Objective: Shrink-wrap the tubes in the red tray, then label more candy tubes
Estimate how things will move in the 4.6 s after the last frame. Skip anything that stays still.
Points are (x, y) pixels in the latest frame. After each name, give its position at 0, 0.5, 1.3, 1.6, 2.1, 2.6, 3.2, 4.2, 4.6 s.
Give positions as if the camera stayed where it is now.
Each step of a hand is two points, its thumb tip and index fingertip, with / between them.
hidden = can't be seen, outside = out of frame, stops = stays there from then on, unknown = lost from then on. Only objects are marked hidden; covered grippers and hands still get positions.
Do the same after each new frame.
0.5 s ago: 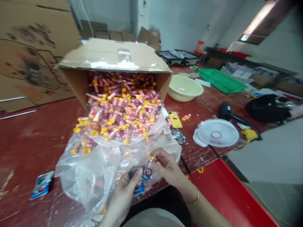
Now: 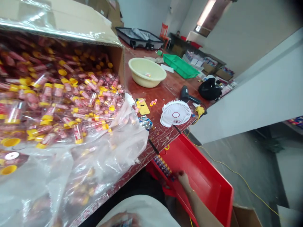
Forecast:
stack of blue and black label sleeves: (92, 192) (96, 194) (71, 184) (79, 184) (79, 186) (72, 184) (81, 177) (107, 173) (105, 175)
yellow-capped pink candy tube: hidden hidden (84, 147) (83, 149) (88, 149) (87, 161) (101, 168) (177, 181) hidden
right hand: (176, 165)/(176, 166) (172, 151)/(173, 148) (94, 142)/(93, 133) (87, 151)/(78, 149) (90, 150)/(88, 148) (88, 155)/(92, 150) (95, 192)/(99, 160) (180, 172)/(180, 173) (180, 174)/(181, 174)

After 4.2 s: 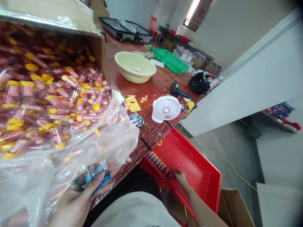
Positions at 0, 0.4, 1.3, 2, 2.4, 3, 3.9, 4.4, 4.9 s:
stack of blue and black label sleeves: (92, 178) (90, 181) (46, 200) (60, 189) (64, 187) (77, 186) (84, 183) (53, 198) (53, 195)
yellow-capped pink candy tube: hidden hidden (76, 127) (75, 171) (86, 170) (96, 171) hidden hidden hidden
left hand: (106, 175)/(105, 168) (104, 173)/(103, 168) (71, 187)/(71, 183) (71, 171)/(85, 166) (78, 174)/(91, 166) (92, 175)/(99, 167) (95, 175)/(98, 170) (68, 185)/(73, 178) (74, 185)/(79, 181)
right hand: (174, 166)/(173, 167) (174, 168)/(174, 168) (78, 137)/(72, 120) (69, 201)/(75, 164) (78, 198)/(86, 164) (100, 169)/(106, 158) (173, 168)/(174, 166) (78, 140)/(65, 136) (70, 145)/(77, 133)

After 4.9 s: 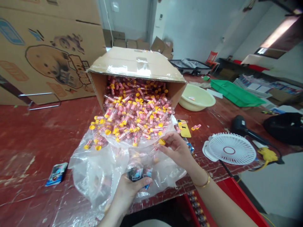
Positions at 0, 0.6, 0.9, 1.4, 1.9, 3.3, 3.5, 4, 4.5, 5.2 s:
stack of blue and black label sleeves: (138, 175) (141, 179) (141, 178) (142, 178) (145, 173) (148, 180) (157, 187) (159, 187) (162, 187) (131, 179)
yellow-capped pink candy tube: (159, 144) (154, 152) (156, 152) (153, 157) (155, 173) (160, 179) (169, 184) outside hidden hidden
left hand: (152, 177)/(149, 175) (153, 179)/(150, 182) (152, 176)/(151, 178) (156, 181)/(150, 181) (155, 168)/(157, 167) (162, 179)/(160, 180) (170, 187)/(166, 182) unknown
right hand: (160, 148)/(163, 141) (152, 159)/(152, 155) (156, 157)/(156, 154) (152, 160)/(153, 156) (148, 197)/(155, 165) (154, 200)/(161, 173) (169, 196)/(173, 178) outside (226, 210)/(223, 203) (150, 139)/(146, 132)

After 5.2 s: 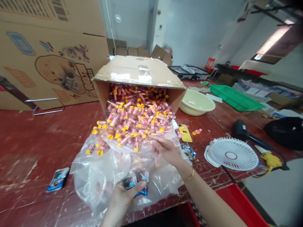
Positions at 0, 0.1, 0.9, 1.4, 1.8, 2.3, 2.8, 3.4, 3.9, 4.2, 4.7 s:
stack of blue and black label sleeves: (133, 184) (132, 183) (137, 183) (144, 181) (145, 181) (157, 198) (172, 208) (154, 189) (140, 182) stops
yellow-capped pink candy tube: (154, 144) (158, 149) (151, 167) (156, 177) (158, 178) (180, 186) outside hidden hidden hidden hidden
left hand: (146, 180)/(143, 180) (146, 181)/(143, 181) (148, 174)/(150, 173) (157, 174)/(159, 176) (159, 175)/(160, 175) (160, 182)/(162, 181) (181, 210)/(175, 207) (166, 189)/(159, 185) (149, 178)/(149, 177) (153, 179)/(152, 182) (154, 182)/(152, 182)
right hand: (152, 143)/(148, 136) (153, 153)/(152, 144) (150, 176)/(153, 163) (149, 195)/(155, 169) (152, 197)/(157, 172) (192, 184)/(193, 181) outside (188, 163)/(183, 158) (159, 139)/(153, 134) (155, 143)/(151, 135) (160, 150)/(160, 150)

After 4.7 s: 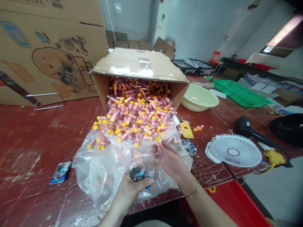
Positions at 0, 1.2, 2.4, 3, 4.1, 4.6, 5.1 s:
stack of blue and black label sleeves: (141, 175) (141, 176) (142, 184) (140, 184) (140, 180) (144, 173) (147, 172)
yellow-capped pink candy tube: (158, 146) (158, 159) (162, 174) (159, 159) (152, 159) (157, 163) (155, 177)
left hand: (154, 177)/(151, 177) (152, 170)/(152, 173) (156, 186)/(151, 183) (152, 184)/(150, 185) (155, 184)/(151, 184) (155, 169)/(156, 170) (158, 171)/(158, 171)
right hand: (161, 146)/(161, 146) (156, 159)/(161, 156) (156, 177)/(161, 175) (151, 166)/(157, 162) (149, 158)/(153, 159) (160, 156)/(160, 161) (148, 196)/(154, 168)

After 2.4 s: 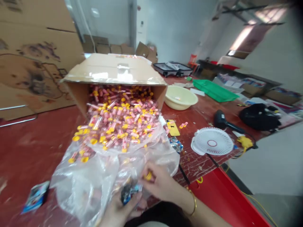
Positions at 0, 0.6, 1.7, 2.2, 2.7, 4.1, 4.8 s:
stack of blue and black label sleeves: (130, 192) (127, 192) (128, 189) (131, 180) (134, 179) (155, 204) (145, 192)
yellow-capped pink candy tube: (148, 177) (145, 163) (137, 165) (144, 167) (143, 181) outside hidden
left hand: (143, 191)/(140, 189) (139, 190)/(139, 191) (143, 189)/(139, 190) (142, 173)/(144, 174) (144, 175)/(145, 175) (167, 207)/(162, 196) (157, 194)/(149, 185)
right hand: (143, 182)/(148, 178) (136, 172)/(143, 166) (133, 164)/(138, 164) (145, 160)/(147, 165) (136, 203)/(141, 173) outside (209, 187)/(208, 183)

